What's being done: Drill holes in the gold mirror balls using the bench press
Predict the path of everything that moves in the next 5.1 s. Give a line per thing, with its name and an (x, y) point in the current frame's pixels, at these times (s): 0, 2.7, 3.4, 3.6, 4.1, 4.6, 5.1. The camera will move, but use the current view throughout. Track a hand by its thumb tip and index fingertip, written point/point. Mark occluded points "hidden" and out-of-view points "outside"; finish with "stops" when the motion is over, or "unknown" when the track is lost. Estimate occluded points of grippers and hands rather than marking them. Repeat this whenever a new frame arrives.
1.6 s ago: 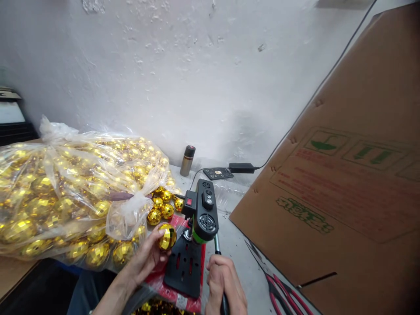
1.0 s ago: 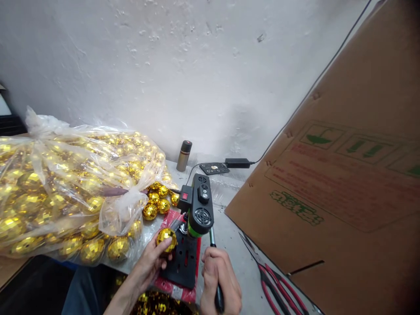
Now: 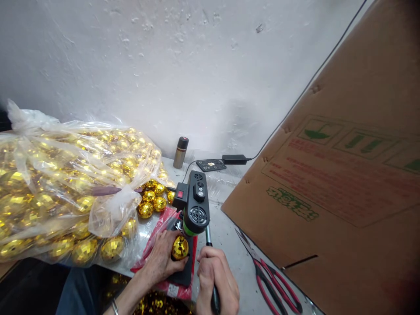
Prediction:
gold mirror ball: (180, 248) (181, 261) hidden hidden hidden hidden hidden
gold mirror ball: (145, 209) (145, 209) (152, 235) (159, 239) (173, 248) (179, 248) (179, 247)
left hand: (184, 259)/(183, 242) (167, 261)/(167, 231) (158, 228)/(154, 215) unknown
right hand: (206, 260)/(193, 276) (209, 247)/(195, 262) (204, 257)/(194, 274) (206, 258)/(194, 273) (205, 259)/(194, 274) (204, 261)/(194, 277) (205, 264)/(191, 279)

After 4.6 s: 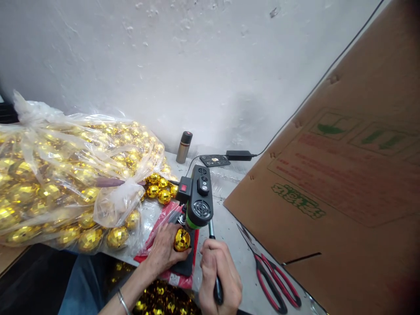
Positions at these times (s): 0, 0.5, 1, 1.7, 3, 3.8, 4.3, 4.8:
gold mirror ball: (182, 240) (182, 238) (181, 239) (181, 241) (171, 287) hidden hidden hidden
gold mirror ball: (164, 196) (164, 196) (164, 196) (164, 196) (164, 196) (169, 234) (178, 238) (180, 240)
drill press lever with black grip: (215, 265) (212, 264) (211, 266) (211, 265) (217, 261) (224, 254) (223, 259) (221, 261)
left hand: (186, 250)/(183, 232) (187, 250)/(183, 235) (186, 249)/(184, 234) (185, 248)/(184, 232) (169, 228)/(167, 209) (172, 231)/(166, 223) (179, 246)/(179, 226) (182, 249)/(182, 230)
right hand: (207, 253)/(197, 268) (208, 257)/(194, 270) (209, 256)/(194, 271) (208, 257)/(194, 267) (210, 245)/(199, 256) (216, 236)/(205, 256) (216, 242)/(205, 257) (215, 245)/(203, 257)

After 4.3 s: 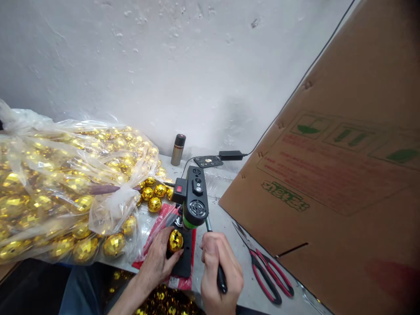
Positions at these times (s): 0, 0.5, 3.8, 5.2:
gold mirror ball: (154, 205) (154, 205) (155, 204) (179, 240)
drill press lever with black grip: (216, 256) (215, 258) hidden (207, 263)
left hand: (176, 248)/(175, 228) (179, 251)/(179, 232) (162, 203)/(158, 200) (182, 251)/(180, 236)

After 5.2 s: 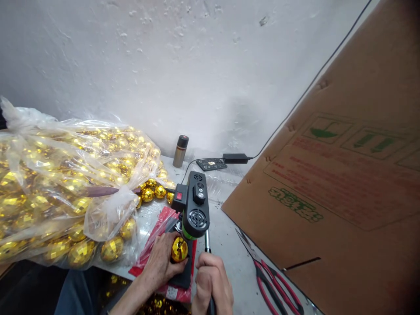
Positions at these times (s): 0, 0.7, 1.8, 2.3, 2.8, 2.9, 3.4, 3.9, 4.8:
gold mirror ball: (148, 194) (148, 194) (148, 194) (148, 194) (156, 199) (154, 210) (171, 243) (178, 248) (180, 249)
left hand: (182, 258)/(181, 241) (182, 259)/(183, 240) (186, 259)/(183, 239) (162, 234)/(163, 216) (158, 199)/(155, 194) (157, 205)/(156, 206) (176, 251)/(173, 231) (182, 257)/(181, 237) (182, 260)/(182, 240)

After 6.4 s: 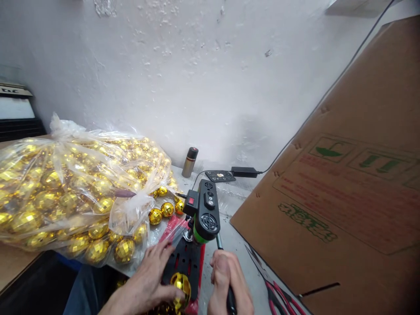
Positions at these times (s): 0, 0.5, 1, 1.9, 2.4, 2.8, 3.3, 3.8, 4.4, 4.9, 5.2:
gold mirror ball: (155, 216) (162, 216) (181, 253) (184, 255) (188, 256) (188, 255) (188, 255) (188, 256) (185, 256) (181, 272) hidden
drill press lever with black grip: (226, 277) (225, 279) (229, 271) (229, 274) (227, 279) (220, 283) (218, 284) (218, 286) (205, 285) (230, 272) (227, 275)
left hand: (179, 287)/(177, 246) (166, 216)/(162, 207) (185, 256)/(177, 240) (185, 269)/(186, 244) (190, 272)/(189, 247) (189, 274)/(190, 249) (190, 273)/(189, 249) (189, 272)/(188, 248) (190, 272)/(188, 247) (185, 301)/(184, 260) (173, 231)/(170, 214)
right hand: (220, 255)/(208, 274) (219, 261)/(207, 275) (222, 251)/(214, 272) (221, 255)/(210, 267) (218, 260)/(208, 277) (216, 273)/(202, 288) (213, 276)/(199, 287) (215, 278)/(201, 289) (204, 281)/(193, 287) (223, 254)/(211, 270) unknown

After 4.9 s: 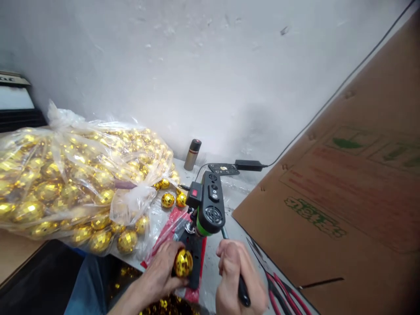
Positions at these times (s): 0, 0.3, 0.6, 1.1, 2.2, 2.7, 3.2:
gold mirror ball: (167, 200) (167, 200) (172, 201) (177, 243) (190, 246) stops
drill press lever with black grip: (235, 267) (231, 269) (227, 272) (231, 270) (221, 274) stops
left hand: (186, 287)/(185, 250) (175, 222)/(171, 205) (176, 205)/(171, 196) (181, 247)/(176, 230) (190, 262)/(190, 240) stops

